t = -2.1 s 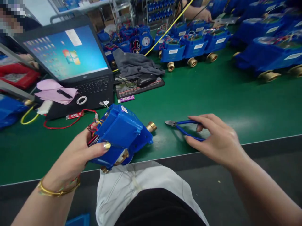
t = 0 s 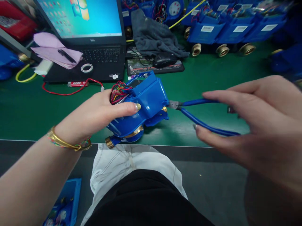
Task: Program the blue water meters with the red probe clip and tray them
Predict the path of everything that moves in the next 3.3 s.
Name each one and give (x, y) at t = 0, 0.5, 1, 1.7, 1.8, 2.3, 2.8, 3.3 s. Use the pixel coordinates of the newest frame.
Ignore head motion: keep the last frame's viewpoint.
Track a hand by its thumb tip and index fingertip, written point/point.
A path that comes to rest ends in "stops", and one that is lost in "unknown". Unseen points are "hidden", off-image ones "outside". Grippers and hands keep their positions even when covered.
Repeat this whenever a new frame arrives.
blue water meter: (137, 108) (143, 110) (146, 122) (139, 123) (144, 113) (159, 97) (148, 103) (154, 107)
blue-handled cutting pliers: (196, 114) (191, 86) stops
left hand: (142, 107)/(138, 101) (147, 124)/(131, 101) (143, 131)/(141, 101) (141, 85)/(145, 111) (142, 72)/(148, 95) (139, 84)/(134, 63) (119, 95)/(120, 75) unknown
right hand: (196, 114)/(199, 93) (172, 133)/(163, 81) (167, 137)/(149, 90) (173, 116)/(161, 115) (177, 101)/(163, 102) (201, 75)/(176, 68) (218, 88)/(177, 72) (202, 83)/(175, 75)

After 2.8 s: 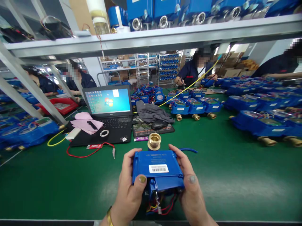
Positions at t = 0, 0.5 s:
left hand: (141, 173)/(138, 152) (160, 208)/(140, 158)
right hand: (191, 172)/(171, 148) (186, 161)/(171, 151)

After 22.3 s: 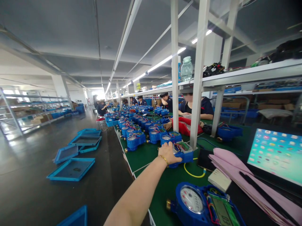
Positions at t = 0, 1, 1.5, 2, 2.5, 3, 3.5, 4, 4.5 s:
blue water meter: (178, 154) (162, 167) stops
blue water meter: (205, 206) (205, 206) (211, 215) outside outside outside outside outside outside
left hand: (177, 152)/(172, 146) (190, 198)/(183, 167) outside/(202, 188) outside/(207, 206) outside/(216, 223) (217, 223)/(216, 220) (220, 223)/outside (220, 224)/outside outside

